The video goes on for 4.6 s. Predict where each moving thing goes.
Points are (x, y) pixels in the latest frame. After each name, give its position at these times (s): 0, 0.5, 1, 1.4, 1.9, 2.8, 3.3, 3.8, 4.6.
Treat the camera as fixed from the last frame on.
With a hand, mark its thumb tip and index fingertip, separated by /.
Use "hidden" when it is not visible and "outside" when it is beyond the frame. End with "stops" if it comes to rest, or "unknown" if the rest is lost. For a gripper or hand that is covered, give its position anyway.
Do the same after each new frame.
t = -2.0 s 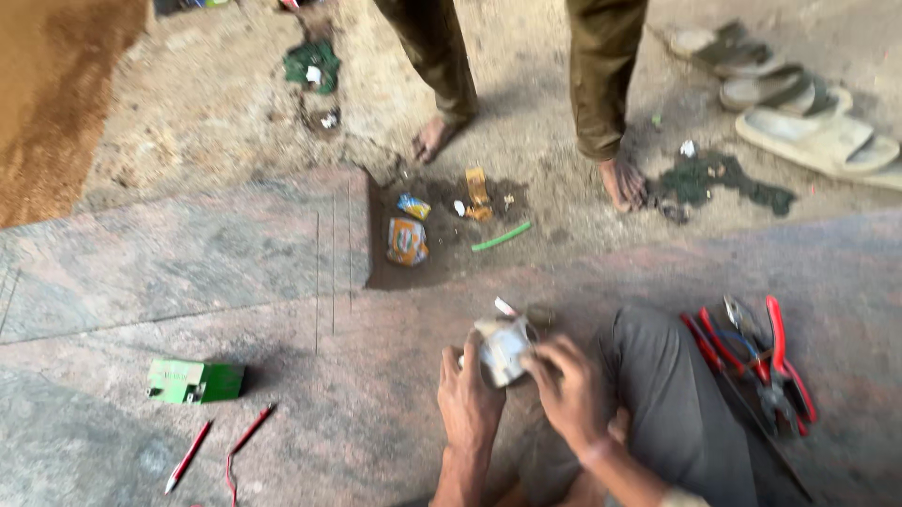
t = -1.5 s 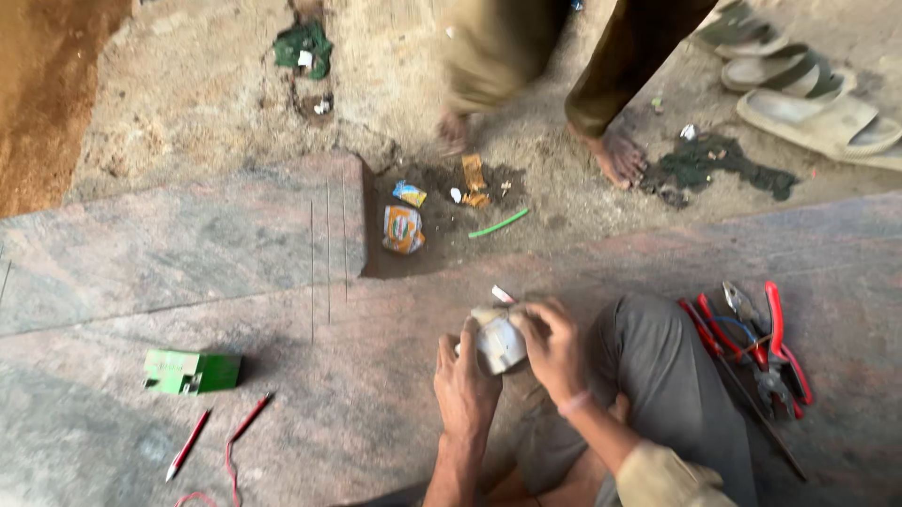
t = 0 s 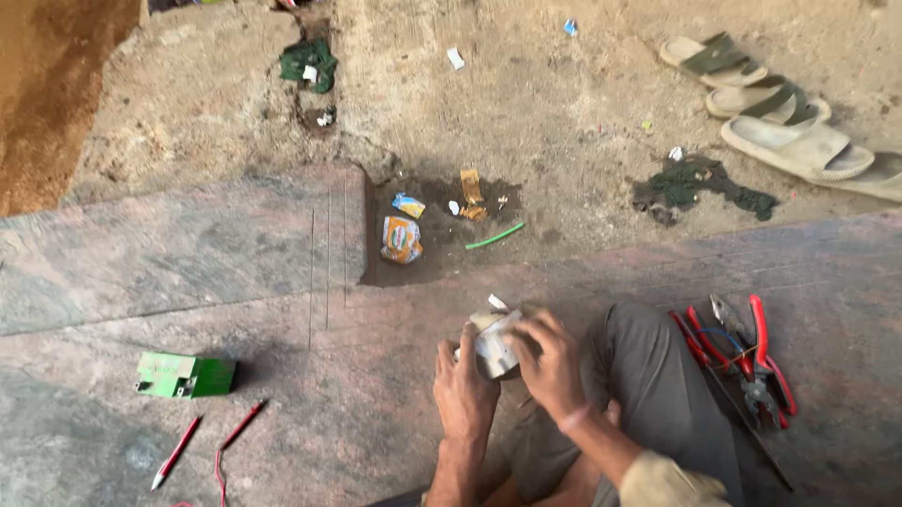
small piece of sandpaper: (509, 332) (525, 352) (516, 320) (513, 318) (529, 346) (513, 320) (504, 310) (506, 308) (508, 328)
right hand: (514, 345)/(515, 335) (521, 346)/(519, 338) (522, 340)/(523, 331) (523, 335)/(523, 328) (524, 339)/(525, 332) (520, 331)/(518, 323) (509, 320)/(509, 312) (507, 314)/(509, 307) (509, 332)/(509, 324)

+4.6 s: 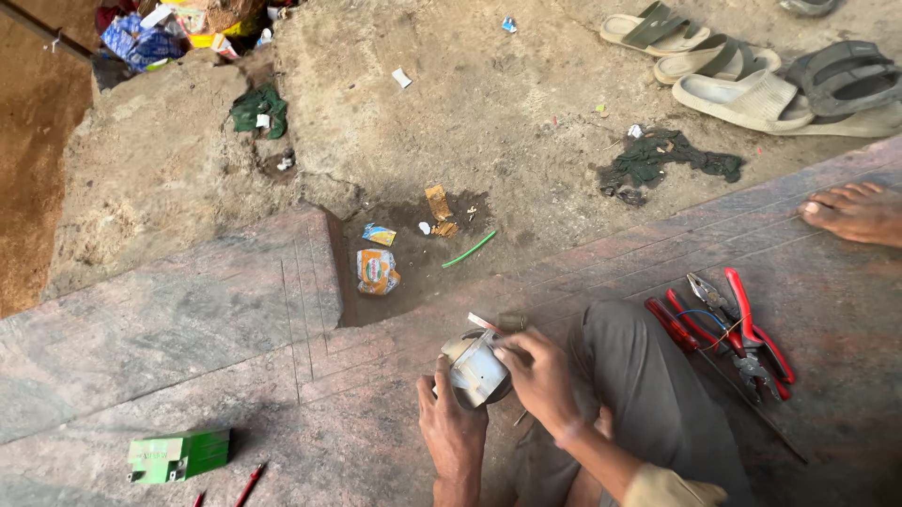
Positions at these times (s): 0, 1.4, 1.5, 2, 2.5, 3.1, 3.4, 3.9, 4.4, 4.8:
silver metal piston: (475, 369) (470, 364) (476, 365) (487, 364) (499, 357) stops
small piece of sandpaper: (495, 345) (493, 356) (494, 371) (486, 340) (516, 362) (493, 343) (508, 371) (494, 350) stops
left hand: (469, 398)/(440, 357) (466, 390)/(443, 353) (467, 389)/(445, 352) (484, 393)/(460, 350) (492, 386)/(466, 348) (494, 392)/(469, 350) (493, 389)/(468, 349) (494, 394)/(468, 352) (500, 390)/(470, 350) (503, 391)/(472, 348)
right hand: (496, 349)/(496, 341) (489, 362)/(492, 355) (488, 363)/(491, 357) (498, 358)/(499, 351) (508, 366)/(509, 361) (503, 357)/(504, 351) (504, 370)/(505, 364) (499, 358)/(503, 353) (501, 354)/(509, 352) (503, 362)/(510, 359)

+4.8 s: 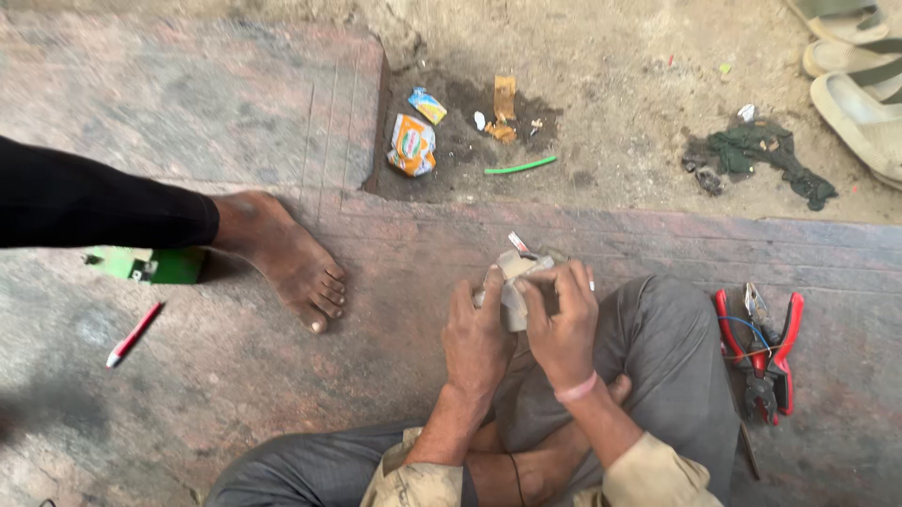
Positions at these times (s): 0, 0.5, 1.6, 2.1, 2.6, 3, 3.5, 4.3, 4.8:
silver metal piston: (514, 290) (523, 291) (522, 287) (533, 289) (529, 286) (532, 286) (535, 283) (521, 275) (522, 272)
small piece of sandpaper: (526, 279) (544, 297) (541, 297) (559, 287) (550, 271) (549, 277) (554, 305) (551, 275) (549, 263)
left hand: (505, 320)/(495, 268) (508, 322)/(497, 270) (499, 309)/(498, 266) (503, 310)/(507, 262) (506, 312)/(506, 265) (515, 313)/(506, 264) (516, 309)/(507, 262) (510, 292)/(499, 236) (511, 298)/(500, 240)
right hand: (529, 295)/(539, 295) (538, 296)/(549, 291) (538, 294)/(548, 287) (550, 289)/(560, 288) (547, 285)/(561, 290) (543, 286)/(557, 288) (543, 297)/(558, 299) (542, 265)/(548, 266) (537, 258)/(549, 260)

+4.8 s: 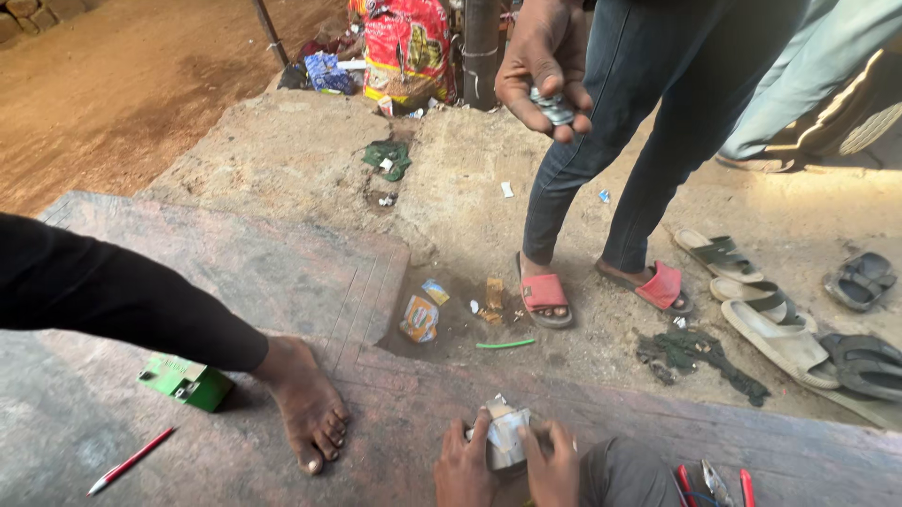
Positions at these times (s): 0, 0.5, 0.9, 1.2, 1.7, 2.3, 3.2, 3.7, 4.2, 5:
small piece of sandpaper: (530, 427) (528, 417) (531, 431) (534, 437) (532, 440) (527, 419) (534, 427) (538, 446) (527, 427) (514, 444)
right hand: (519, 421)/(530, 425) (523, 418)/(530, 419) (527, 428)/(533, 431) (528, 434)/(533, 432) (528, 468)/(534, 439) (532, 430)/(534, 418) (510, 468)/(532, 427) (516, 478)/(535, 438) (505, 485)/(529, 440) (493, 497)/(513, 448)

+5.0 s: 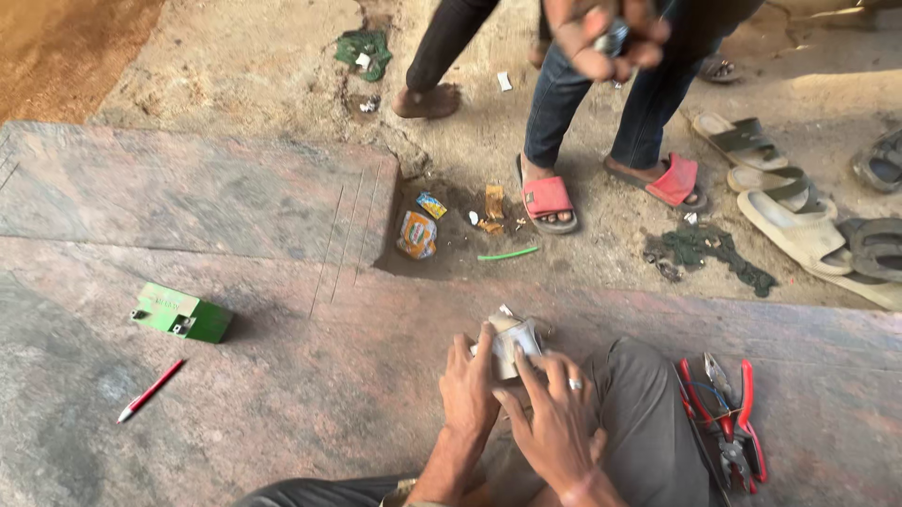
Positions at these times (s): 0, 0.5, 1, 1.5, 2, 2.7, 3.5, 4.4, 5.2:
right hand: (500, 399)/(518, 355) (503, 390)/(510, 351) (499, 376)/(510, 342) (508, 383)/(519, 348) (504, 383)/(513, 351) (507, 380)/(517, 351) (517, 359)/(521, 347) stops

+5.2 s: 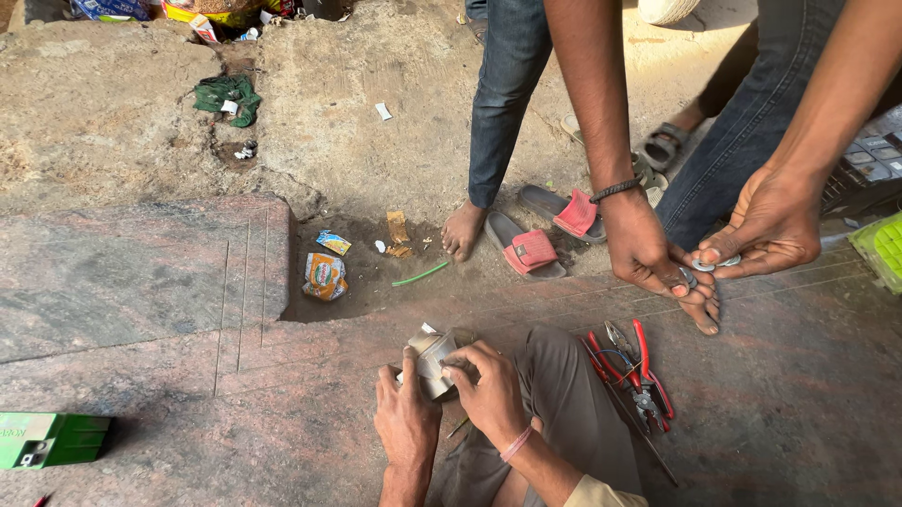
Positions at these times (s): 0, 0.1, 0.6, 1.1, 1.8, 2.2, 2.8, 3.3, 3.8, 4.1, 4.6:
small piece of sandpaper: (451, 362) (449, 360) (444, 354) (444, 352) (438, 343) (438, 343) (440, 346) (438, 343) (437, 342) (449, 354) (454, 354)
left hand: (424, 393)/(406, 349) (424, 393)/(406, 349) (421, 392)/(406, 348) (422, 393)/(407, 348) (423, 394)/(406, 347) (423, 395)/(406, 347) (422, 394)/(406, 348) (421, 393)/(406, 348) (423, 394)/(408, 349) (427, 391)/(415, 349) (440, 400)/(424, 353)
right hand: (447, 371)/(452, 359) (446, 369)/(451, 357) (443, 362)/(446, 350) (443, 360)/(445, 348) (441, 352)/(439, 344) (440, 352)/(441, 344) (442, 355)/(442, 345) (440, 351)/(441, 342) (441, 350)/(438, 341) (451, 360)/(451, 353) (461, 365)/(462, 357)

